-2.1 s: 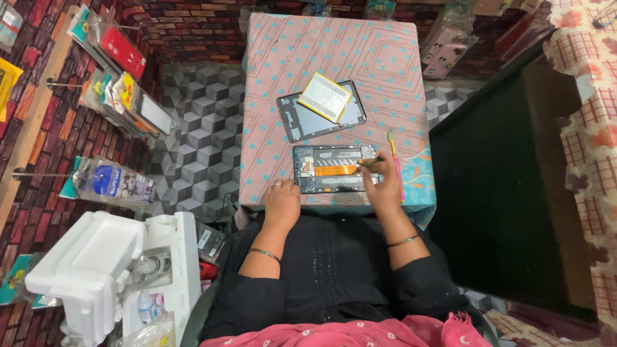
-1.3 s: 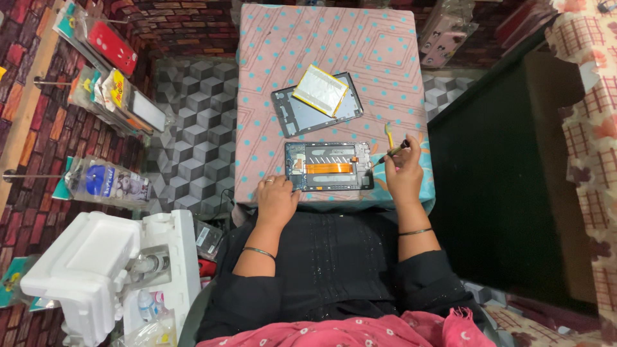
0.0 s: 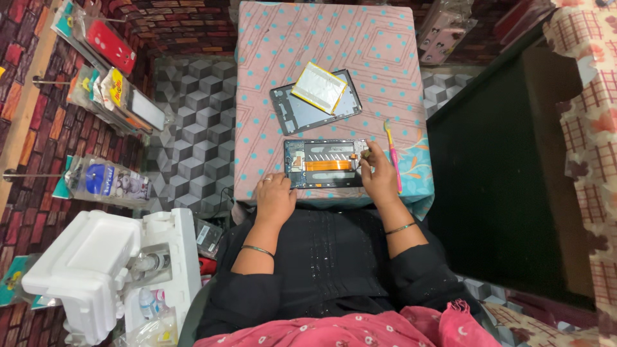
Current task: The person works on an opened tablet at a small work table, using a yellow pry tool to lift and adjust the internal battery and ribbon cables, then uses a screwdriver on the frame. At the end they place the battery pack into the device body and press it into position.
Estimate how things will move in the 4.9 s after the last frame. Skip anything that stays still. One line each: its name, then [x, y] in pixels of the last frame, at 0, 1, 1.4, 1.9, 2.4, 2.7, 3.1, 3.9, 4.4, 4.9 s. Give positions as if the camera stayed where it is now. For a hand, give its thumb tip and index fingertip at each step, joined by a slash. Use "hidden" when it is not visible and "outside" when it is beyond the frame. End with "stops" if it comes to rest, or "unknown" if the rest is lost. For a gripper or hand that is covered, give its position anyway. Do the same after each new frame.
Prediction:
right hand: [361, 160]/[370, 140] [367, 167]/[376, 144] [364, 168]/[369, 148] [363, 166]/[368, 144] [361, 166]/[369, 145] [361, 166]/[368, 145] [361, 166]/[369, 147] [363, 165]/[372, 145] [366, 165]/[377, 144] [368, 164]/[382, 142]

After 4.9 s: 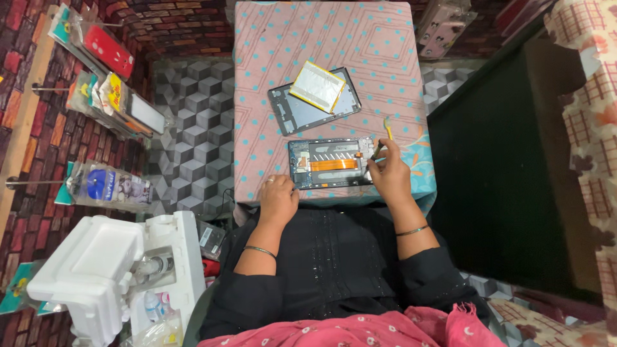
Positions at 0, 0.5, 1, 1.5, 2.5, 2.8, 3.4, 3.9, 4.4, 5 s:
black and green screwdriver: [375, 155] [332, 172] [323, 178] [313, 184] [311, 182] [310, 184] [318, 181] [325, 175] stops
right hand: [369, 162]/[383, 140] [329, 181]/[341, 166] [322, 185]/[328, 175] [313, 190]/[321, 181] [309, 189]/[314, 179] [310, 189]/[317, 178] [317, 187]/[323, 175] [324, 181]/[332, 168] stops

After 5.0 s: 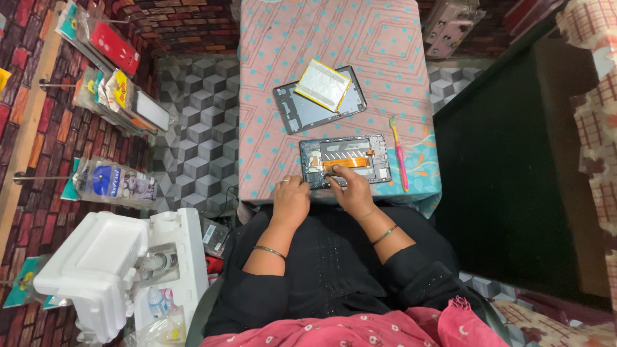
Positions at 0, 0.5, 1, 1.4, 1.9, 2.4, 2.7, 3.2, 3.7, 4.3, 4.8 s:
opened tablet with orange ribbon cable: [344, 161] [345, 161] [345, 162] [343, 162] [342, 163] [333, 153] stops
black and green screwdriver: [331, 172] [331, 171] [373, 156] [419, 143] [409, 151] stops
yellow and pink toothbrush: [400, 153] [400, 153] [400, 153] [400, 153] [393, 146] [388, 143] [378, 147] [373, 146] [340, 154] [327, 158] [342, 163]
right hand: [328, 178]/[337, 167] [328, 179]/[337, 166] [362, 155]/[379, 136] [414, 147]/[412, 138] [391, 152]/[397, 151] [385, 150]/[391, 141] [380, 155]/[381, 141] [379, 155]/[377, 137] [349, 164]/[342, 150] [336, 171]/[330, 153] [346, 169]/[345, 164]

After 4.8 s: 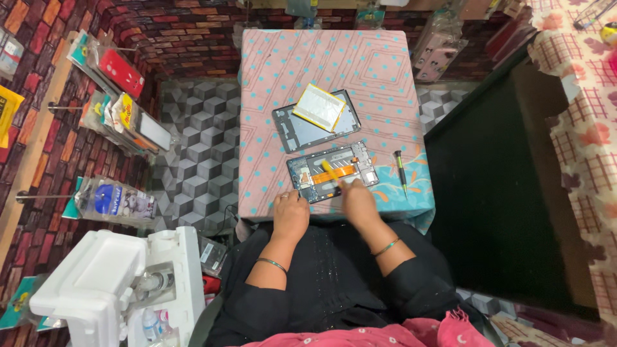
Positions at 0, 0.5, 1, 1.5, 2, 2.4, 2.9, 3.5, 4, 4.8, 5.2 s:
yellow and pink toothbrush: [338, 181] [375, 165] [373, 174] [372, 186] [378, 195] [327, 208] [351, 201] [384, 200] [371, 193] [373, 174] [370, 166]
right hand: [343, 187]/[341, 182] [378, 172]/[379, 162] [375, 183]/[376, 175] [379, 193]/[377, 189] [381, 201]/[383, 200] [340, 222]/[336, 213] [358, 212]/[356, 204] [386, 210]/[388, 204] [375, 200]/[375, 193] [374, 181]/[375, 178] [367, 170]/[370, 167]

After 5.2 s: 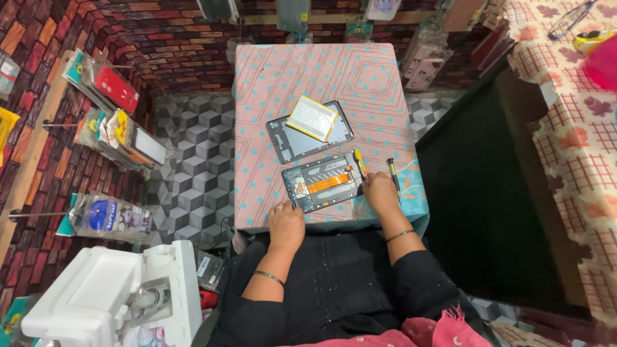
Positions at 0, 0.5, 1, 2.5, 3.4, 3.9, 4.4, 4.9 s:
yellow and pink toothbrush: [364, 174] [329, 181] [320, 186] [343, 183] [362, 174] [316, 190] [332, 194] [347, 192]
right hand: [362, 178]/[365, 175] [333, 185]/[331, 181] [323, 194]/[320, 184] [346, 191]/[345, 185] [361, 182]/[364, 176] [323, 197]/[321, 189] [338, 202]/[336, 199] [351, 204]/[351, 200]

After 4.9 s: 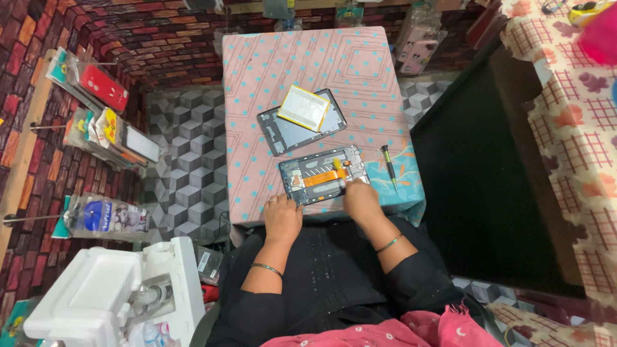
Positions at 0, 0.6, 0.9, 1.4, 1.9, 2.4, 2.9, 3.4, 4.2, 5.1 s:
yellow and pink toothbrush: [344, 181] [342, 171] [311, 178] [309, 181] [314, 187] [314, 198] [325, 204] [324, 210] [321, 200] [312, 187]
right hand: [349, 193]/[349, 189] [345, 177]/[344, 174] [318, 188]/[315, 181] [317, 191]/[313, 181] [326, 199]/[320, 188] [329, 212]/[322, 202] [339, 215]/[334, 207] [337, 220]/[332, 214] [331, 212]/[328, 204] [321, 197]/[318, 189]

